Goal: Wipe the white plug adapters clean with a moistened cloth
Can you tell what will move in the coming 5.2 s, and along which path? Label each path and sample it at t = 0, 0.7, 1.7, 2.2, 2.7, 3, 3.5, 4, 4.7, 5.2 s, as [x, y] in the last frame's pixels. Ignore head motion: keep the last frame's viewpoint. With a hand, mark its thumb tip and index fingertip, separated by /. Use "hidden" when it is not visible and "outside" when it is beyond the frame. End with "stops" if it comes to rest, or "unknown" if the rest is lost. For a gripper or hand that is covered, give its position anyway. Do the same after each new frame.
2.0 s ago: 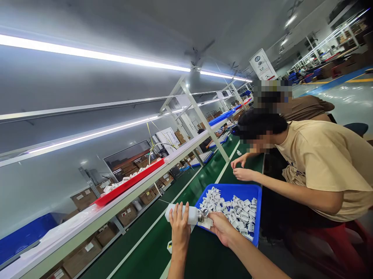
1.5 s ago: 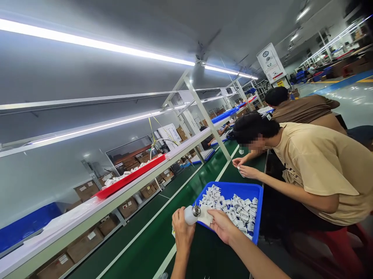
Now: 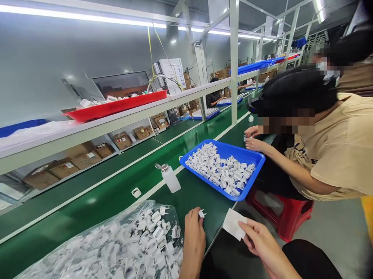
folded white cloth: [234, 224] [208, 218] hidden hidden [228, 240] [236, 228] [235, 225] [220, 255] [233, 229] [232, 250]
white two-pin plug adapter: [202, 214] [206, 221] [210, 229] [210, 235] [210, 243] [216, 242] [212, 246] [199, 248] [203, 251] [207, 252]
left hand: [198, 219]/[201, 208] [203, 227]/[211, 220] [217, 233]/[213, 233] [224, 245]/[215, 245] [224, 248]/[215, 246] [224, 252]/[216, 244] [222, 253]/[213, 250] [199, 255]/[199, 251] [203, 252]/[203, 253] [209, 256]/[204, 253]
right hand: [237, 218]/[231, 226] [213, 225]/[205, 211] unknown

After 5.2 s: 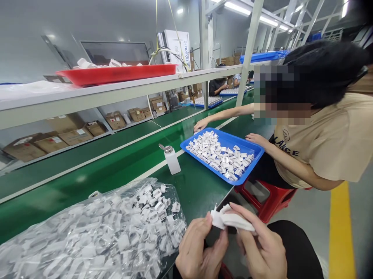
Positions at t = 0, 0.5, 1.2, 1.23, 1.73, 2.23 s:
folded white cloth: [236, 220] [232, 216] [238, 207] [237, 208] [245, 201] [238, 216]
white two-pin plug adapter: [217, 219] [220, 221] [225, 215] [226, 215] [228, 217] hidden
left hand: [215, 224]/[214, 220] [227, 227]/[218, 226] [233, 221]/[220, 214] [234, 223]/[219, 214] [235, 225]/[221, 213] [222, 223]/[229, 216]
right hand: [238, 222]/[231, 204] [233, 229]/[228, 207] [238, 212]/[225, 206] [237, 214]/[223, 206] [248, 211]/[241, 198] [252, 234]/[237, 211]

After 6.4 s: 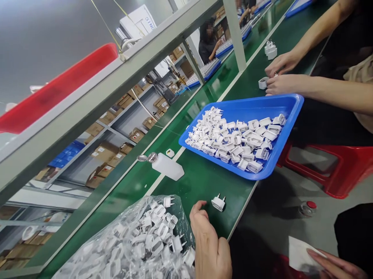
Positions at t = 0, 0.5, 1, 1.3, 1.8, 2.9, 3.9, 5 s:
folded white cloth: hidden hidden [276, 220] [234, 207] [216, 208] [214, 203] hidden [216, 195]
white two-pin plug adapter: [218, 203] [218, 203] [218, 203] [219, 205] hidden [219, 212] [219, 208] [220, 205]
left hand: [206, 219]/[207, 210] [219, 234]/[211, 213] [217, 208]/[206, 195] [216, 214]/[216, 202] [214, 219]/[219, 216] [217, 221]/[219, 208] [219, 209]/[222, 219] [214, 216]/[223, 205]

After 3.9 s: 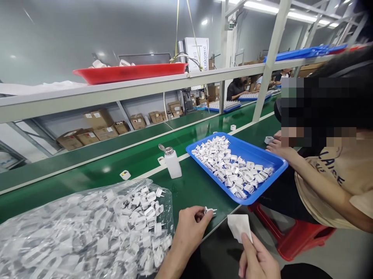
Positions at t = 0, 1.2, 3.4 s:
white two-pin plug adapter: [207, 212] [207, 211] [238, 243]
left hand: [212, 210]/[209, 219] [200, 217]/[212, 211] [243, 251]/[250, 260]

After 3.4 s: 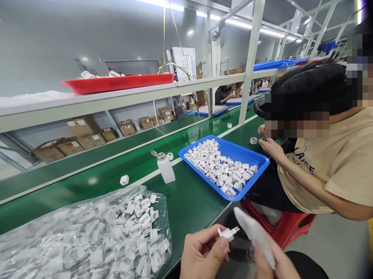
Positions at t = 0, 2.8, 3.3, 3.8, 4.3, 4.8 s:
folded white cloth: hidden hidden [263, 225] [253, 232] [251, 244] [240, 248]
left hand: [230, 239]/[237, 247] [236, 172]/[233, 165] [262, 210]/[253, 213] [234, 218]/[248, 230] [244, 237]/[237, 221] [240, 241]/[231, 223]

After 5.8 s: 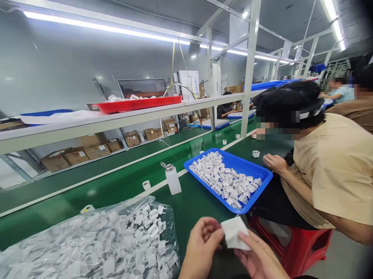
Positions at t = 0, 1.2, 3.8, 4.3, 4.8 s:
white plastic dispenser bottle with metal flip cap: [173, 181] [190, 170] [171, 178] stops
folded white cloth: [235, 233] [208, 181] [214, 216] [219, 223] [225, 231]
left hand: [216, 224]/[212, 223] [183, 174]/[191, 160] [176, 183]/[170, 175] [160, 230]/[162, 222] [155, 238]/[158, 233]
right hand: [239, 236]/[232, 230] [211, 171]/[207, 171] [217, 211]/[212, 211] unknown

